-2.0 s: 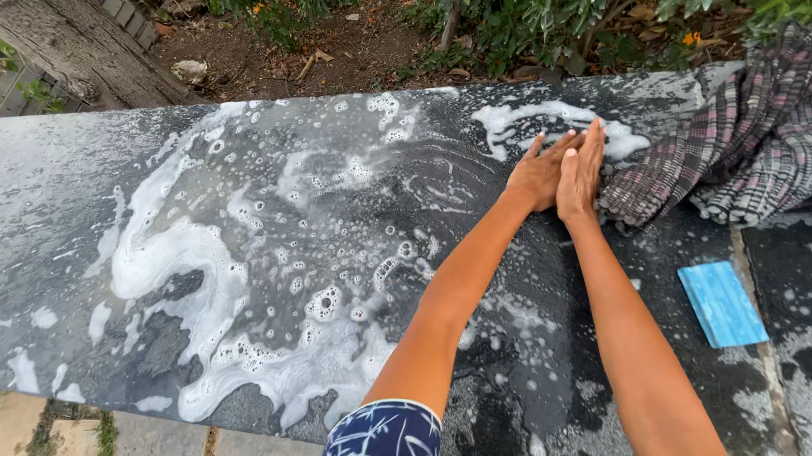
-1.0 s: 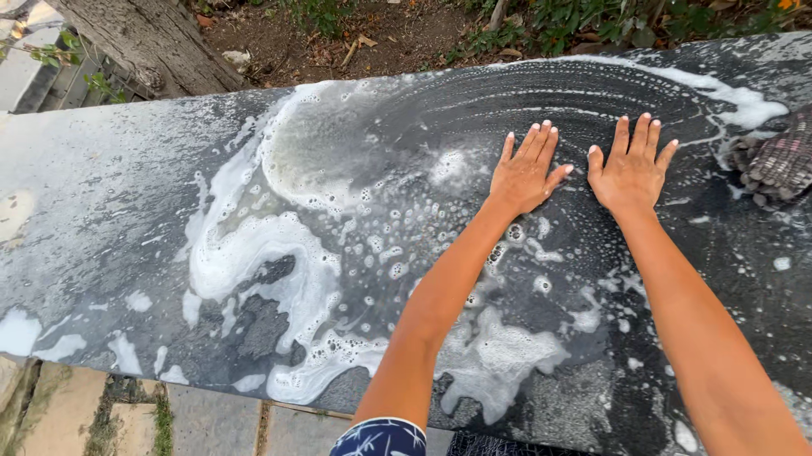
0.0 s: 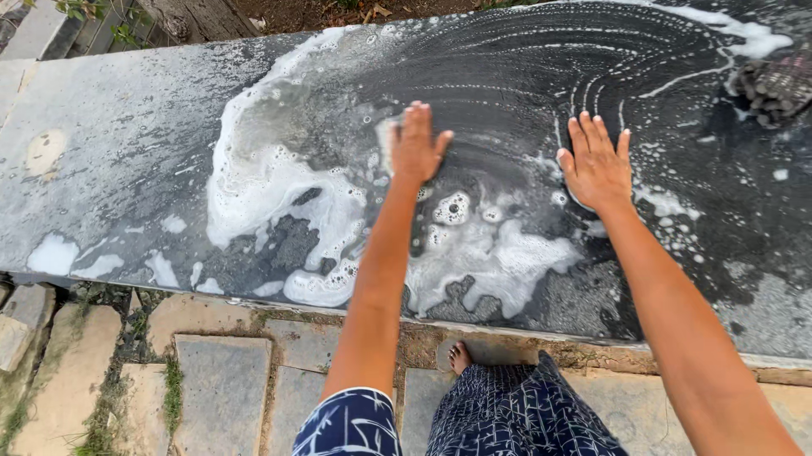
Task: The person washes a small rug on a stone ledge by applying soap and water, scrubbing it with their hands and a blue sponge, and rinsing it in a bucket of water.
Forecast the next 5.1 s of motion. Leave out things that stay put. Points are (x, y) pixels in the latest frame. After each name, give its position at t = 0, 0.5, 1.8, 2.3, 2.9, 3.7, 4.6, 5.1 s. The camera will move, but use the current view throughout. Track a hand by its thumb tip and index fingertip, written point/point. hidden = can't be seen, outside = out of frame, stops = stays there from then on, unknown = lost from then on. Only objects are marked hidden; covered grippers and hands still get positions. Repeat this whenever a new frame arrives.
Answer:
left hand: (451, 130)/(423, 102) (543, 207)/(528, 170) (466, 285)/(453, 241) (454, 218)/(451, 187) (443, 155)/(439, 122) (455, 40)/(445, 16) (392, 105)/(372, 83) (384, 151)/(363, 129)
right hand: (562, 154)/(574, 121) (591, 174)/(588, 152) (491, 228)/(513, 193) (453, 206)/(469, 172) (447, 123)/(455, 96) (466, 75)/(476, 50) (431, 87)/(444, 60) (384, 149)/(386, 118)

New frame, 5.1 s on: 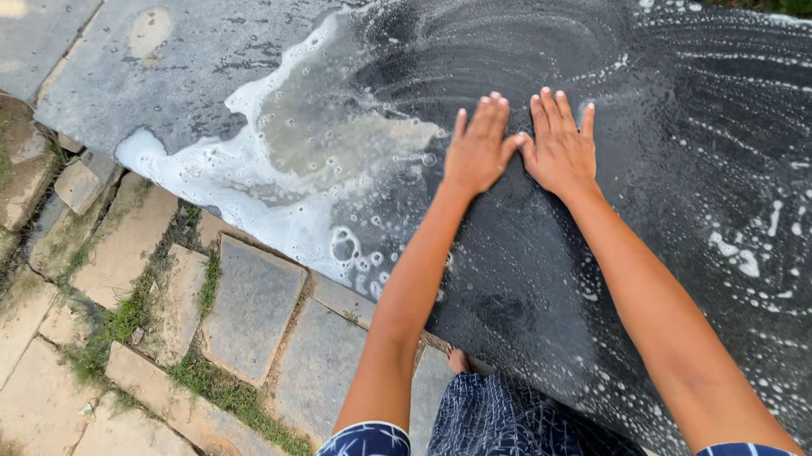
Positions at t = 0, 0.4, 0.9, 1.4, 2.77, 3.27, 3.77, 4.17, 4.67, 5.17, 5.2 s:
left hand: (519, 137)/(500, 101) (425, 152)/(390, 116) (365, 219)/(322, 205) (554, 247)/(525, 205) unknown
right hand: (522, 137)/(537, 97) (511, 163)/(525, 122) (536, 254)/(551, 213) (750, 305)/(809, 277) unknown

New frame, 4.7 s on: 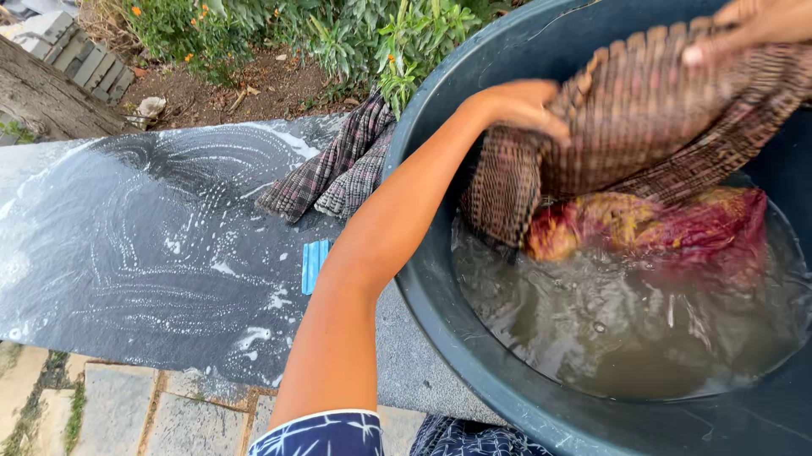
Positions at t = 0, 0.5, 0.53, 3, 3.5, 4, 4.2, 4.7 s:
brown woven rug: (634, 120) (558, 157) (557, 161) (600, 63) (337, 117) (152, 155) (193, 220) (187, 220)
left hand: (560, 139)/(545, 112) (513, 232)/(548, 180) (510, 234)/(548, 185) outside/(502, 1) unknown
right hand: (683, 65)/(698, 52) (583, 195)/(606, 142) (585, 198)/(602, 148) unknown

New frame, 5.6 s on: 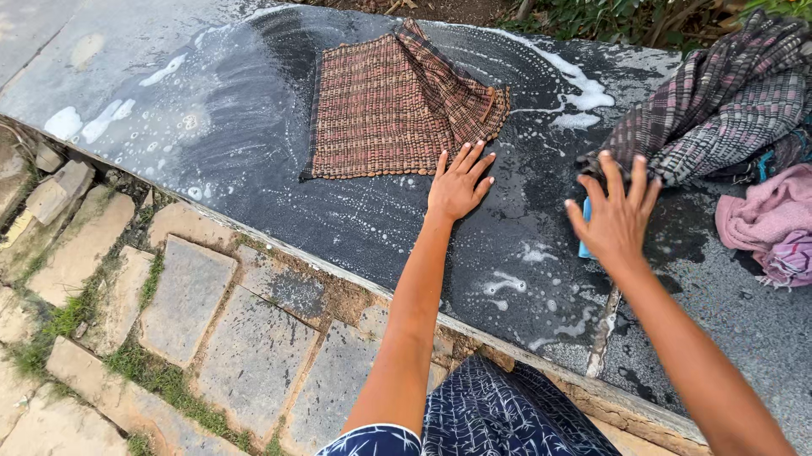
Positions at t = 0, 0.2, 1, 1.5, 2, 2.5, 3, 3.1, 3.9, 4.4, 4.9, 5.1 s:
brown woven rug: (400, 108) (400, 108) (391, 110) (407, 110) (413, 113) (450, 122) (430, 129) (423, 131) (402, 125) (404, 127) (413, 131) (418, 133)
blue soap bar: (586, 231) (583, 231) (480, 176) (475, 132) (481, 103) (520, 107) (312, 146) (332, 138) (402, 130) (259, 166) (342, 134) (295, 135)
left hand: (491, 180)/(491, 156) (489, 177)/(489, 154) (467, 169)/(470, 141) (432, 149)/(420, 124) (431, 153)/(420, 128) (391, 146)/(385, 129) (335, 176)/(322, 153) (332, 180)/(319, 158) (307, 164)/(305, 150) (292, 145)/(291, 137) (325, 159)/(324, 144) (324, 149)/(323, 137)
right hand: (576, 203)/(586, 181) (564, 220)/(585, 186) (498, 189)/(509, 171) (515, 123)/(535, 115) (503, 112)/(515, 93) (546, 126)/(567, 99) (352, 173)/(347, 159) (378, 164)/(373, 151) (452, 152)/(459, 141) (319, 191)/(318, 175) (391, 159)/(394, 142) (355, 160)/(349, 143)

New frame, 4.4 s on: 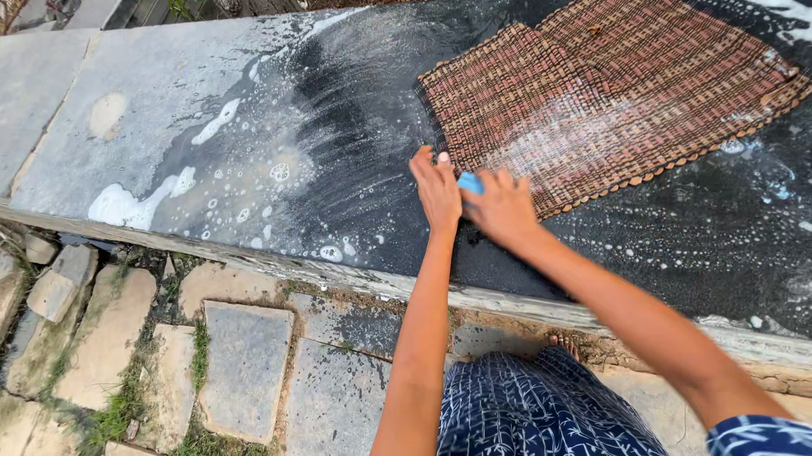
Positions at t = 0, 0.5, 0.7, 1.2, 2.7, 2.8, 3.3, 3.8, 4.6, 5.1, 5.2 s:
brown woven rug: (603, 101) (606, 106) (606, 108) (601, 102) (560, 129) (562, 130) (547, 133) (556, 141) (560, 123) stops
blue soap bar: (471, 184) (551, 127) (496, 146) (484, 121) (471, 115) (457, 127) (537, 35) (560, 30) (628, 44) (605, 58) (660, 57)
left hand: (448, 155)/(436, 147) (475, 166)/(471, 148) (469, 155)/(466, 140) (471, 139)/(460, 132) (429, 122)/(412, 106) (444, 112)/(423, 95) (418, 118)/(399, 106) (426, 125)/(401, 111) (485, 137)/(462, 117) stops
right hand: (475, 205)/(468, 187) (543, 151)/(541, 130) (505, 159)/(491, 142) (489, 131)/(475, 114) (464, 136)/(458, 116) (456, 145)/(447, 125) (523, 54)/(523, 39) (550, 52)/(550, 37) (611, 66)/(615, 50) (590, 78)/(596, 60) (636, 76)/(643, 60)

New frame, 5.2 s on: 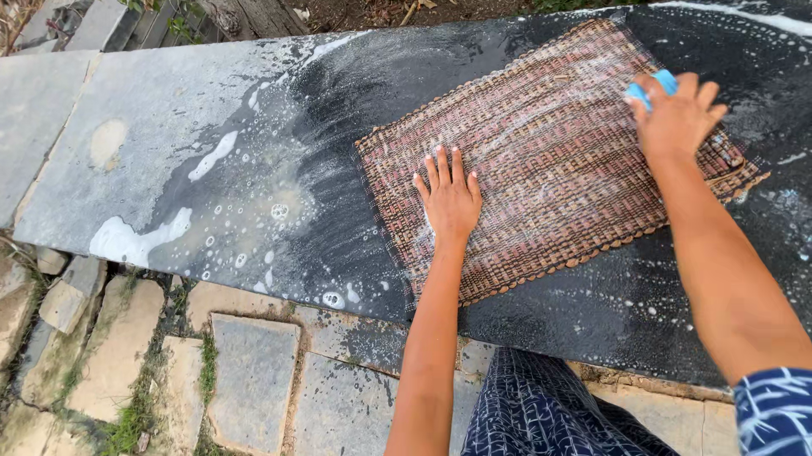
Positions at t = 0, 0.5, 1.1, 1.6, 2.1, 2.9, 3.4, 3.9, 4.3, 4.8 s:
brown woven rug: (548, 160) (531, 163) (524, 168) (561, 116) (572, 94) (586, 144) (584, 150) (583, 152) (576, 160) (564, 164)
blue soap bar: (652, 89) (528, 182) (692, 148) outside (701, 118) (528, 172) (631, 123) (472, 176) (473, 151) (419, 233)
left hand: (470, 174)/(453, 150) (464, 182)/(448, 158) (472, 301)/(484, 264) (388, 149)/(403, 134) unknown
right hand: (628, 108)/(635, 91) (531, 200)/(528, 180) (677, 173)/(705, 134) (794, 88)/(787, 75) outside (494, 193)/(506, 162) (608, 139)/(615, 122) (467, 206)/(457, 187) (462, 172)/(458, 149) (415, 249)/(401, 230)

